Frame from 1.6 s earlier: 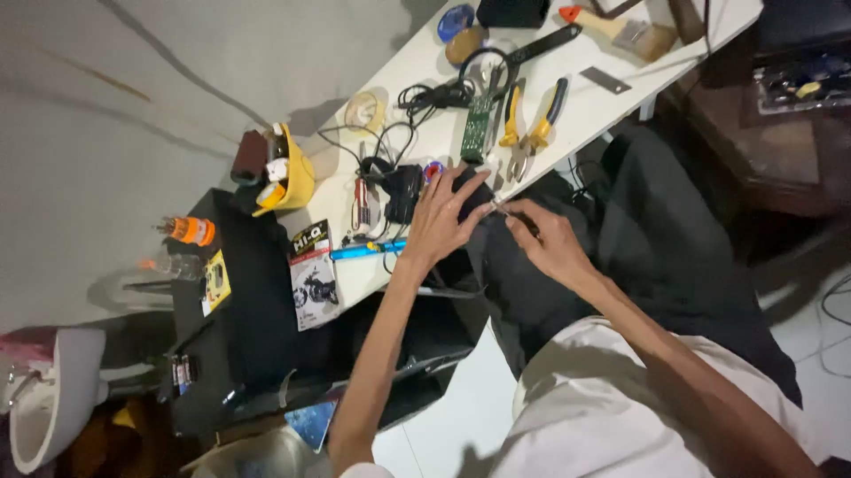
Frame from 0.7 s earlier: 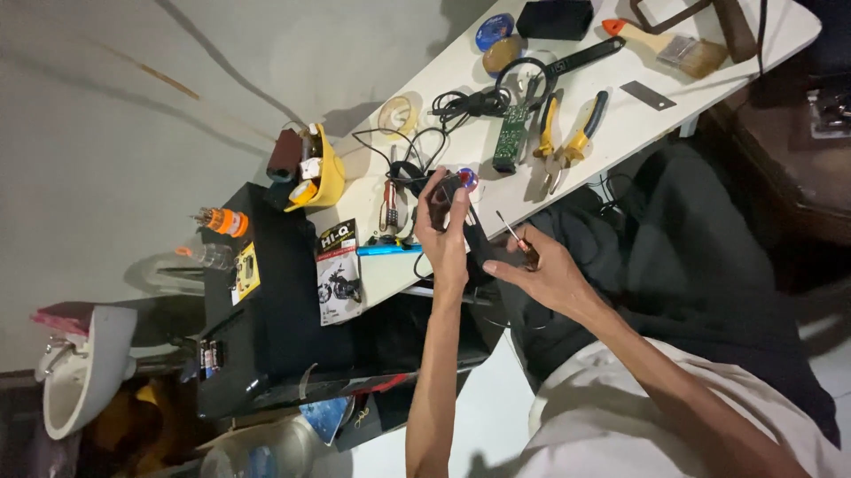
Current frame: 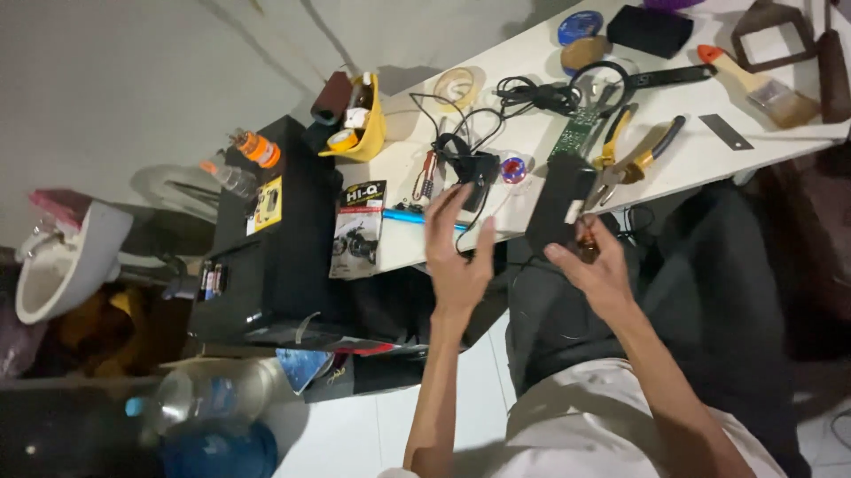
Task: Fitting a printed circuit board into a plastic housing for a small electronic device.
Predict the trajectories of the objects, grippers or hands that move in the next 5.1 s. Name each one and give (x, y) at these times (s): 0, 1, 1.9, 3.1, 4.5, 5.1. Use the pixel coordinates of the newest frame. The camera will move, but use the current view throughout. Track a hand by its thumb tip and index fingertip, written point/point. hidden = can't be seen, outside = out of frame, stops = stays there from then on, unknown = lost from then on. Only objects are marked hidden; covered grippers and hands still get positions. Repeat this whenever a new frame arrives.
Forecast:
black plastic power adapter housing with cord: (560, 204) (535, 238) (568, 236) (544, 217) stops
small screwdriver with dark red handle: (586, 239) (582, 258) (607, 258) (592, 260) stops
left hand: (491, 219)/(470, 187) (548, 256)/(523, 216) (592, 207)/(560, 192) (543, 187)/(543, 170) (570, 179)/(536, 166) (570, 176)/(536, 162)
right hand: (549, 247)/(574, 244) (539, 284)/(571, 278) (563, 283)/(595, 275) (588, 261)/(580, 235) (586, 250)/(575, 231) (584, 253)/(572, 235)

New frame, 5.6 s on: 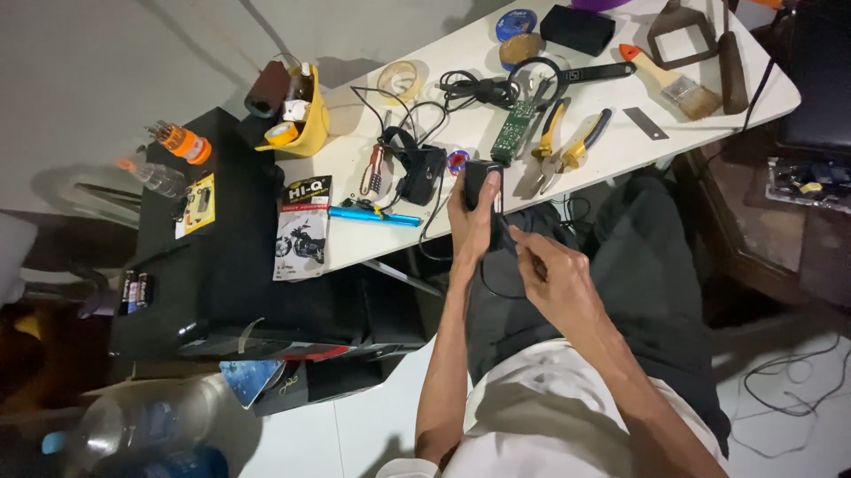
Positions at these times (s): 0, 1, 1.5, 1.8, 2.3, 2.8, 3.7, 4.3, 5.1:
black plastic power adapter housing with cord: (485, 202) (489, 191) (484, 194) (486, 195) (485, 195) (482, 191) (483, 182) (481, 180) (479, 188)
small screwdriver with dark red handle: (528, 252) (522, 230) (513, 223) (531, 227) (531, 225) (525, 233) (514, 220) (508, 213) (533, 216)
right hand: (522, 253)/(510, 243) (529, 238)/(519, 231) (522, 232)/(508, 230) (523, 223)/(511, 216) (524, 229)/(516, 221) (526, 244)/(508, 222) (501, 230)/(536, 218) (509, 235)/(535, 227) (516, 223)/(506, 208)

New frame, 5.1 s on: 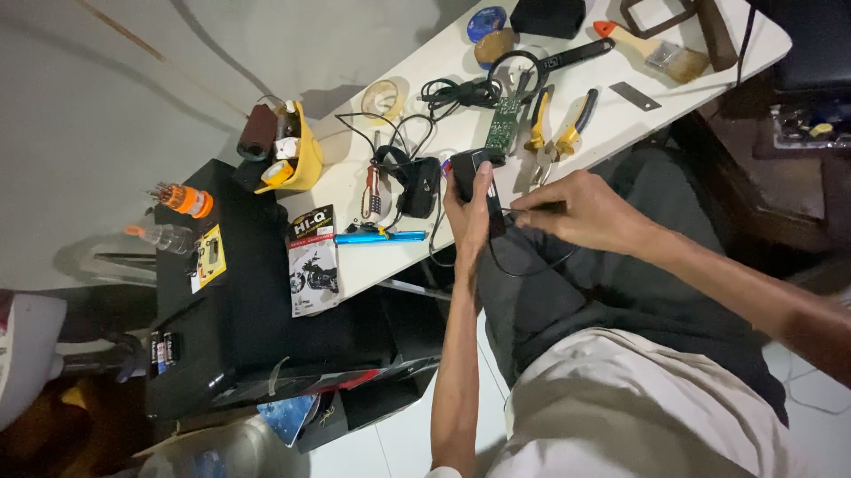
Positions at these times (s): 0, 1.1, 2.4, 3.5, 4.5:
small screwdriver with dark red handle: (537, 208) hidden (531, 231) (530, 230) hidden
left hand: (497, 167)/(474, 155) (507, 171)/(463, 155) (487, 160)/(451, 159) (481, 162)/(448, 165) (482, 160)/(443, 163)
right hand: (521, 219)/(508, 205) (531, 228)/(535, 236) (525, 232)/(506, 220) (523, 233)/(504, 222) (527, 253)/(509, 233)

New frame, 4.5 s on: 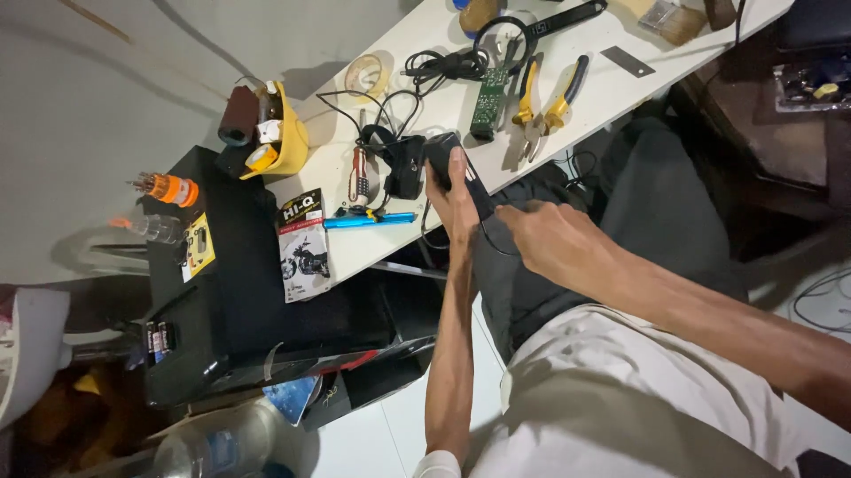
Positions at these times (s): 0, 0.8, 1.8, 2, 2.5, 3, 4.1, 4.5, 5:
black plastic power adapter housing with cord: (461, 175) (459, 175) (455, 184) (460, 182) (467, 180) (468, 181) (471, 194) stops
small screwdriver with dark red handle: hidden hidden (510, 213) (514, 211) (519, 215) (524, 219) (517, 227) (521, 224) (526, 221)
left hand: (466, 140)/(429, 144) (462, 144)/(439, 138) (428, 141)/(448, 146) (433, 141)/(452, 144) (442, 142)/(455, 148) (442, 141)/(457, 147) (441, 159)/(455, 151) (444, 160)/(457, 153) (441, 153)/(457, 146)
right hand: (518, 236)/(500, 215) (527, 237)/(505, 222) (507, 217)/(490, 199) (511, 215)/(493, 200) (518, 232)/(505, 212) (517, 211)/(503, 200) (511, 237)/(500, 218) (505, 237)/(515, 235) (520, 222)/(502, 206)

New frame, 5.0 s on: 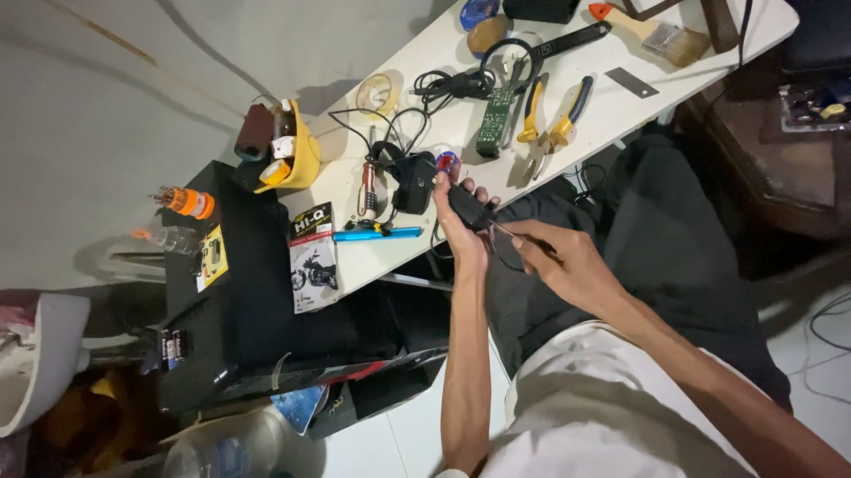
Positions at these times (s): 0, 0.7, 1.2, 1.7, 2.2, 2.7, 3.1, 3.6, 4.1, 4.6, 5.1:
black plastic power adapter housing with cord: (469, 208) (472, 205) (474, 206) (473, 205) (472, 205) (464, 205) (465, 204) (471, 207) (469, 210) (483, 212) (488, 212)
small screwdriver with dark red handle: (524, 240) (524, 240) (526, 239) (525, 238) (531, 231) (522, 238) (522, 237) (525, 237) (533, 240) (532, 219) (528, 227)
left hand: (442, 173)/(459, 166) (444, 173)/(469, 172) (445, 172)/(468, 172) (443, 171)/(467, 174) (441, 171)/(468, 174) (431, 174)/(460, 175) (433, 172)/(462, 172) (439, 175)/(467, 175) (439, 173)/(460, 170) (511, 225)/(488, 178) (512, 225)/(490, 166)
right hand: (518, 241)/(501, 226) (521, 243)/(504, 225) (523, 244)/(506, 225) (521, 243)/(507, 224) (530, 232)/(508, 219) (518, 243)/(502, 226) (516, 240)/(500, 225) (523, 240)/(507, 227) (527, 244)/(511, 232) (548, 234)/(523, 219) (561, 239)/(540, 236)

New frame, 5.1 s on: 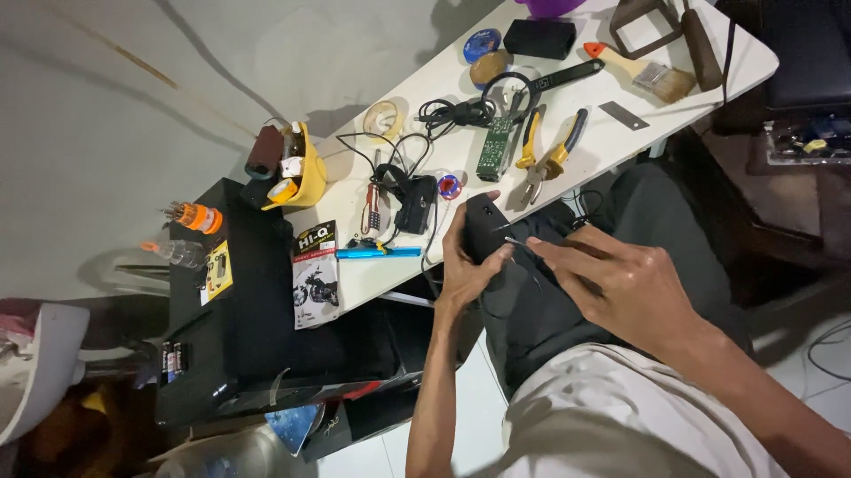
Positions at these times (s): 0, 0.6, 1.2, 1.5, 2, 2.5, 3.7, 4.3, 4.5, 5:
black plastic power adapter housing with cord: (488, 231) (501, 248) (506, 251) (507, 251) (503, 250) (504, 246) (525, 248) (522, 254) stops
small screwdriver with dark red handle: (527, 246) (536, 239) (537, 244) (537, 251) (534, 250) (540, 238) hidden (559, 233) (550, 235) (544, 243)
left hand: (512, 244)/(491, 188) (529, 240)/(502, 201) (513, 256)/(492, 210) (519, 261)/(509, 212) (521, 260)/(507, 211) (517, 259)/(498, 213) (539, 263)/(500, 221) (546, 254)/(515, 220) (545, 256)/(514, 222) (544, 251)/(506, 218)
right hand: (557, 258)/(538, 255) (559, 253)/(552, 258) (561, 256)/(553, 262) (555, 267)/(552, 273) (559, 263)/(553, 268) (565, 254)/(558, 261) (559, 244)/(549, 218) (572, 236)/(551, 224) (566, 252)/(546, 242) (564, 259)/(556, 260)

